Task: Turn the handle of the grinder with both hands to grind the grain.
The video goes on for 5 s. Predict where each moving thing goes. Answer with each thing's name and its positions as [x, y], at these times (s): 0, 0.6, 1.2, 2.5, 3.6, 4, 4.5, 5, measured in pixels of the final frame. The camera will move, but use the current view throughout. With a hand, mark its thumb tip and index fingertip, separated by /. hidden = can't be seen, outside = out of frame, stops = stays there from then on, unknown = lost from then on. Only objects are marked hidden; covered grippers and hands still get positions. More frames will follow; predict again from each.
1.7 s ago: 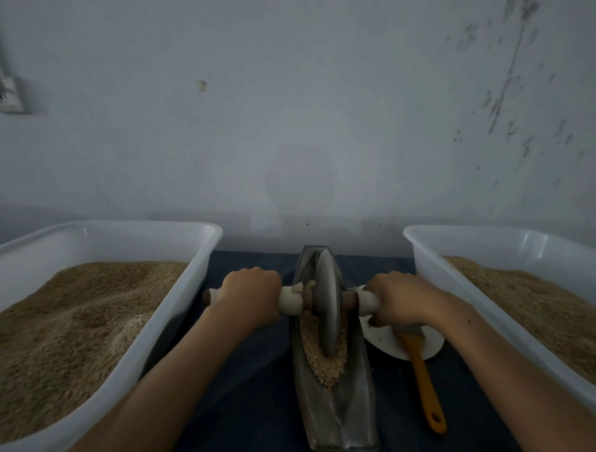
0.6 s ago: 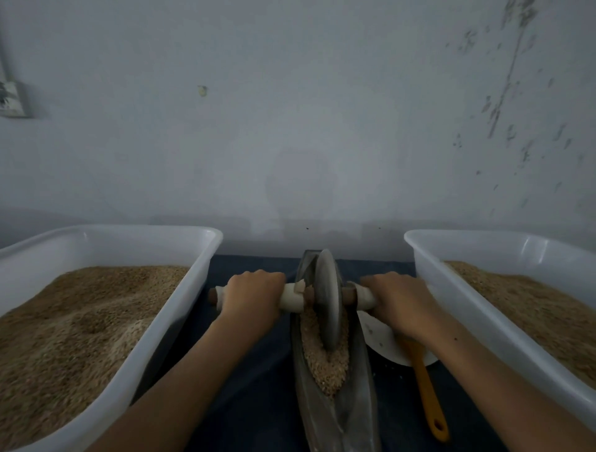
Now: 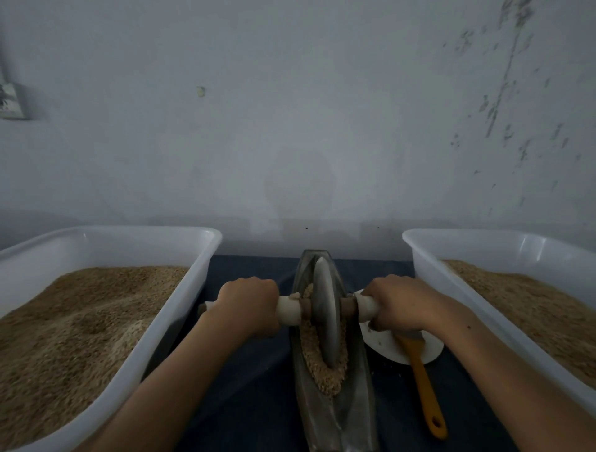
metal grinding wheel with axle handles: [326, 310] [328, 307] [324, 295] [327, 302] [325, 299] [327, 304] [328, 303] [325, 296]
left hand: [271, 318]/[268, 298] [277, 306]/[273, 290] [279, 293]/[275, 279] [275, 303]/[272, 290] [277, 298]/[274, 285] [275, 302]/[274, 288] [275, 302]/[273, 288] [284, 292]/[280, 278]
right hand: [370, 321]/[367, 312] [369, 320]/[368, 313] [362, 292]/[364, 295] [358, 307]/[362, 305] [359, 303]/[365, 302] [359, 315]/[363, 309] [363, 320]/[365, 311] [361, 293]/[365, 297]

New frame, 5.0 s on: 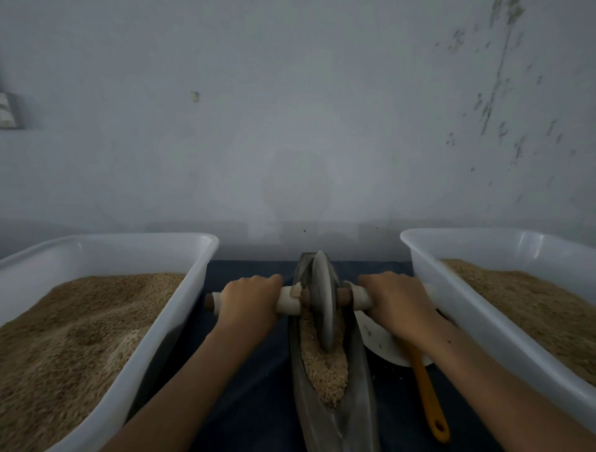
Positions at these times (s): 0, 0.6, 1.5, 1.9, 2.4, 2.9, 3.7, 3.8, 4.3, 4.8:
metal grinding wheel with axle handles: [323, 299] [326, 308] [324, 300] [326, 311] [323, 300] [325, 306] [325, 305] [322, 299] [326, 310] [324, 301]
left hand: [282, 297]/[278, 282] [272, 308]/[272, 294] [276, 298]/[275, 288] [274, 314]/[272, 297] [281, 302]/[279, 288] [279, 304]/[275, 294] [276, 306]/[274, 292] [278, 299]/[275, 288] [276, 316]/[273, 297] [279, 303]/[276, 288]
right hand: [360, 295]/[364, 300] [365, 307]/[362, 306] [362, 296]/[360, 299] [370, 322]/[364, 314] [363, 295]/[363, 298] [367, 308]/[366, 310] [366, 303]/[364, 305] [361, 295]/[363, 297] [368, 322]/[364, 312] [363, 301]/[364, 303]

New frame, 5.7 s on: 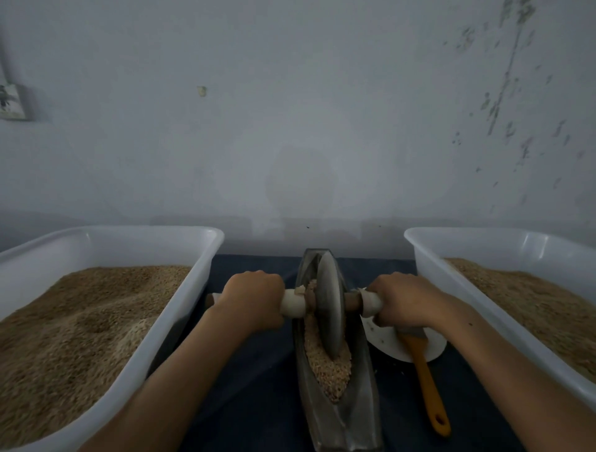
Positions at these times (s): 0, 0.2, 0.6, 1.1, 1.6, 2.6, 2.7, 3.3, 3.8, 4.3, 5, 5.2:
left hand: [280, 306]/[276, 290] [277, 306]/[275, 289] [278, 303]/[276, 287] [282, 291]/[279, 279] [278, 311]/[274, 294] [280, 294]/[280, 282] [281, 296]/[280, 283] [280, 295]/[280, 283] [278, 311]/[275, 291] [279, 305]/[278, 289] [282, 297]/[281, 283] [278, 308]/[278, 292]
right hand: [372, 317]/[368, 308] [372, 310]/[370, 308] [370, 299]/[368, 299] [367, 288]/[364, 289] [375, 314]/[368, 311] [365, 293]/[367, 298] [366, 295]/[368, 298] [368, 292]/[366, 295] [373, 317]/[369, 309] [372, 310]/[370, 308] [365, 304]/[366, 301] [371, 322]/[370, 308]

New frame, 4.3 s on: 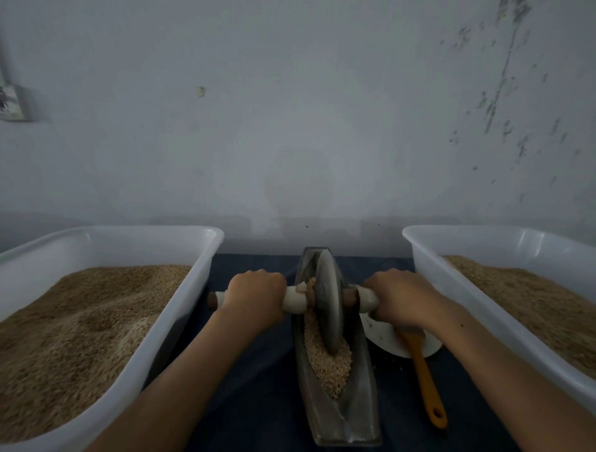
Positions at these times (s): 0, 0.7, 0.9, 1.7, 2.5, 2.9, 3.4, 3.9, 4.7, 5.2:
right hand: [370, 307]/[368, 305] [363, 301]/[364, 298] [370, 319]/[369, 305] [372, 322]/[370, 310] [369, 319]/[368, 307] [363, 291]/[365, 294] [369, 311]/[367, 304] [370, 317]/[364, 305] [372, 322]/[367, 310] [364, 294]/[365, 295]

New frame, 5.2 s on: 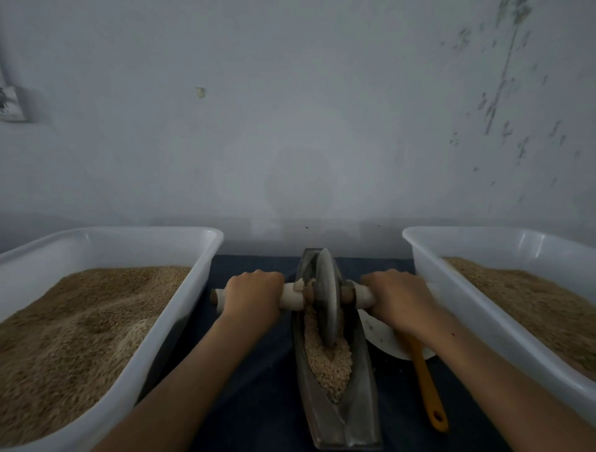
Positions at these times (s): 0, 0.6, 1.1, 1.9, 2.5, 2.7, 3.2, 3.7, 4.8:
left hand: [278, 293]/[276, 282] [274, 295]/[274, 283] [275, 309]/[270, 291] [274, 305]/[273, 289] [275, 308]/[271, 291] [273, 296]/[272, 285] [272, 310]/[270, 293] [276, 296]/[273, 286] [273, 310]/[270, 294]
right hand: [364, 295]/[365, 297] [366, 294]/[367, 299] [373, 320]/[368, 310] [369, 313]/[370, 308] [372, 317]/[367, 308] [370, 304]/[369, 304] [371, 317]/[367, 308] [368, 299]/[367, 301] [372, 322]/[368, 309]

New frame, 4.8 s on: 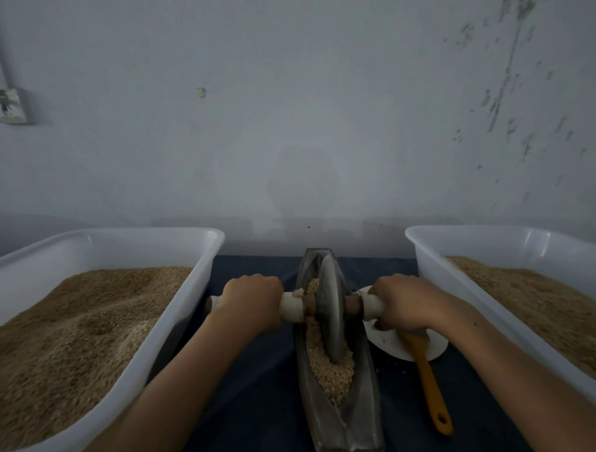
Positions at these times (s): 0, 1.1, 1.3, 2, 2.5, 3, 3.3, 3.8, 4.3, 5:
left hand: [274, 311]/[272, 295] [275, 296]/[273, 285] [275, 310]/[272, 292] [275, 310]/[270, 292] [277, 297]/[274, 284] [274, 303]/[271, 290] [275, 298]/[273, 287] [275, 300]/[272, 288] [273, 309]/[268, 292] [273, 308]/[268, 291]
right hand: [374, 323]/[370, 310] [368, 298]/[368, 300] [374, 319]/[372, 310] [372, 318]/[369, 310] [368, 293]/[369, 297] [370, 304]/[371, 305] [368, 296]/[369, 299] [368, 302]/[371, 305] [374, 321]/[369, 310] [375, 320]/[370, 310]

